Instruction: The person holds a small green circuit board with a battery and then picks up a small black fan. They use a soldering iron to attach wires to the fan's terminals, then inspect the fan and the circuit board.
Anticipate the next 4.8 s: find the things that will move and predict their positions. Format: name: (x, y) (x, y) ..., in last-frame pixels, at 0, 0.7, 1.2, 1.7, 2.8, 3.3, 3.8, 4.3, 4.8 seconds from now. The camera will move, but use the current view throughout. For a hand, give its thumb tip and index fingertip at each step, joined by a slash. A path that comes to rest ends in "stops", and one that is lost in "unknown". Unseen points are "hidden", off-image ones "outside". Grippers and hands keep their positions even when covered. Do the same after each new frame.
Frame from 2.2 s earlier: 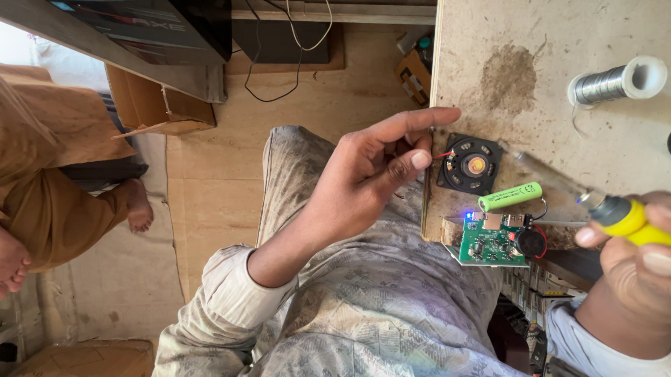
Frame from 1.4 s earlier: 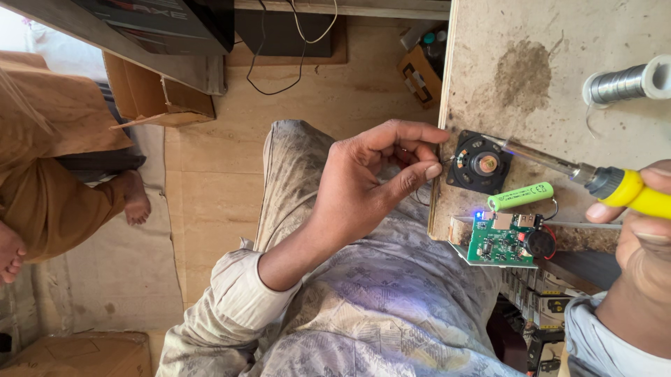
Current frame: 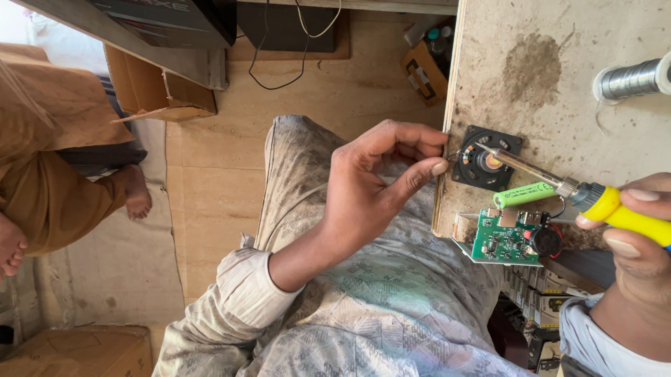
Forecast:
yellow and blue soldering iron: (589, 197) (592, 201) (587, 201) (572, 218) (576, 226) (561, 224) (556, 226) (554, 224) (553, 220)
red and black wire with white connector: (449, 159) (449, 162) (452, 160) hidden hidden (404, 120) stops
left hand: (443, 167)/(440, 140) (439, 170)/(435, 159) (441, 169)/(441, 154) (445, 175)/(443, 159) (438, 176)/(436, 166) (442, 181)/(442, 163) stops
right hand: (616, 229)/(631, 208) (618, 235)/(633, 211) (613, 233)/(632, 213) (594, 244)/(620, 214) (588, 255)/(614, 231) (577, 256)/(604, 225) (574, 260)/(597, 228) (579, 253)/(598, 225) (583, 245)/(603, 223)

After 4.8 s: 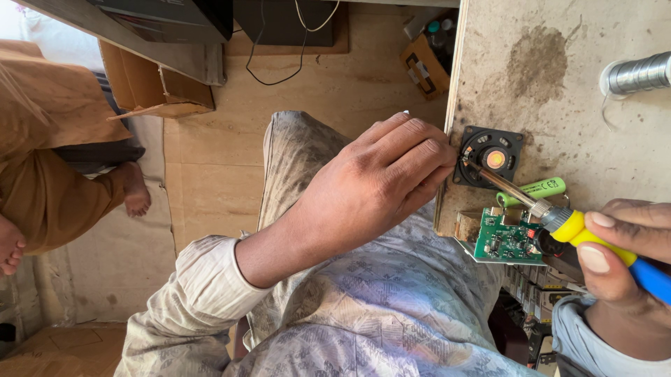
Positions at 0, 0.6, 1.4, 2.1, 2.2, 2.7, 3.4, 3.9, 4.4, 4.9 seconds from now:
yellow and blue soldering iron: (558, 219) (558, 224) (561, 228) (559, 227) (559, 227) (560, 228) (558, 227) (557, 227) (593, 235) (594, 234)
right hand: (588, 245)/(609, 222) (582, 254)/(605, 222) (585, 260)/(606, 231) (584, 261)/(603, 229) (582, 262)/(603, 229) (581, 260)/(601, 228) (579, 255)/(601, 226) (583, 259)/(602, 228) (616, 269)/(638, 235) (617, 271)/(642, 238)

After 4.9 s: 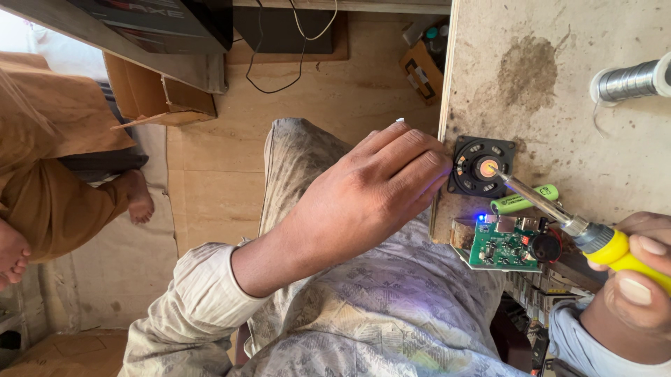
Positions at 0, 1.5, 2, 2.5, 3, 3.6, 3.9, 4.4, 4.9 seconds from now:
yellow and blue soldering iron: (596, 239) (550, 230) (550, 230) (551, 229) (556, 232) (572, 233) (565, 231) (553, 228) (552, 228)
left hand: (434, 191)/(445, 164) (434, 190)/(448, 161) (433, 192)/(447, 163) (434, 197)/(447, 169) (434, 198)/(442, 174) (442, 181)/(439, 166) stops
right hand: (619, 277)/(644, 243) (573, 259)/(592, 230) (576, 257)/(595, 229) (578, 258)/(596, 228) (579, 265)/(599, 231) (593, 272)/(623, 238) (589, 267)/(613, 236) (578, 259)/(596, 227) (577, 260)/(597, 228)

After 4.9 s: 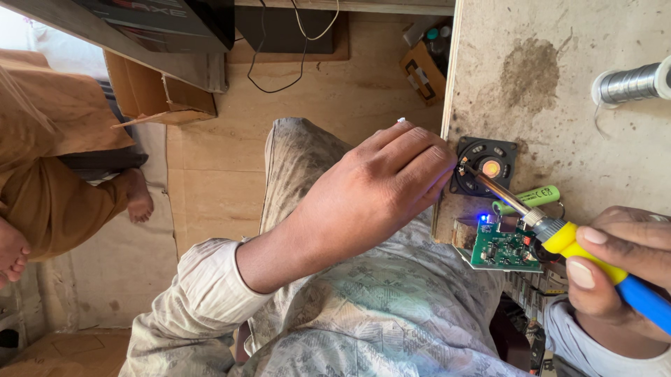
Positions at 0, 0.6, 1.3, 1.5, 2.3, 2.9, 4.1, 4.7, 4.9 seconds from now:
yellow and blue soldering iron: (550, 230) (547, 229) (553, 231) (545, 229) (545, 230) (543, 229) (541, 228) (542, 228) (564, 234)
right hand: (575, 263)/(595, 231) (568, 260)/(586, 230) (570, 260)/(591, 230) (568, 256)/(590, 230) (570, 260)/(592, 234) (567, 254)/(592, 234) (566, 252)/(583, 228) (567, 254)/(587, 238) (567, 275)/(595, 237)

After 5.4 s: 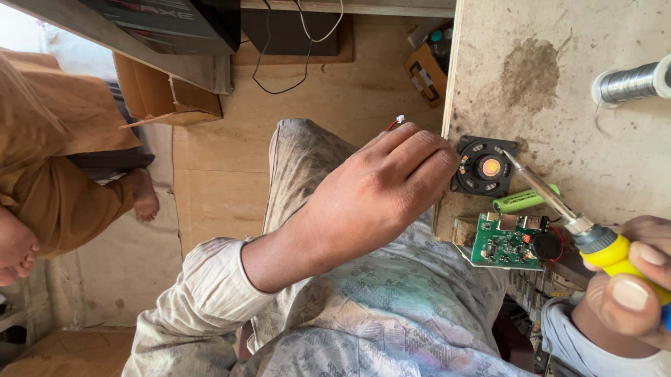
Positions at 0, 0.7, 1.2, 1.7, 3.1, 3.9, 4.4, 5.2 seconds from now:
yellow and blue soldering iron: (598, 241) (599, 239) (604, 240) (609, 239) (598, 243) (565, 244) (550, 240) (548, 240)
red and black wire with white connector: (393, 125) (392, 126) (407, 133) (408, 146) (454, 177) (459, 176) stops
left hand: (440, 191)/(448, 161) (438, 191)/(449, 160) (439, 190)/(446, 169) (419, 195)/(415, 163) (449, 186)/(441, 173) (449, 188)/(445, 174) stops
right hand: (613, 291)/(647, 254) (629, 296)/(642, 247) (636, 315)/(647, 251) (634, 296)/(656, 243) (630, 293)/(639, 249) (586, 289)/(612, 250) (577, 272)/(588, 242) (567, 274)/(582, 243)

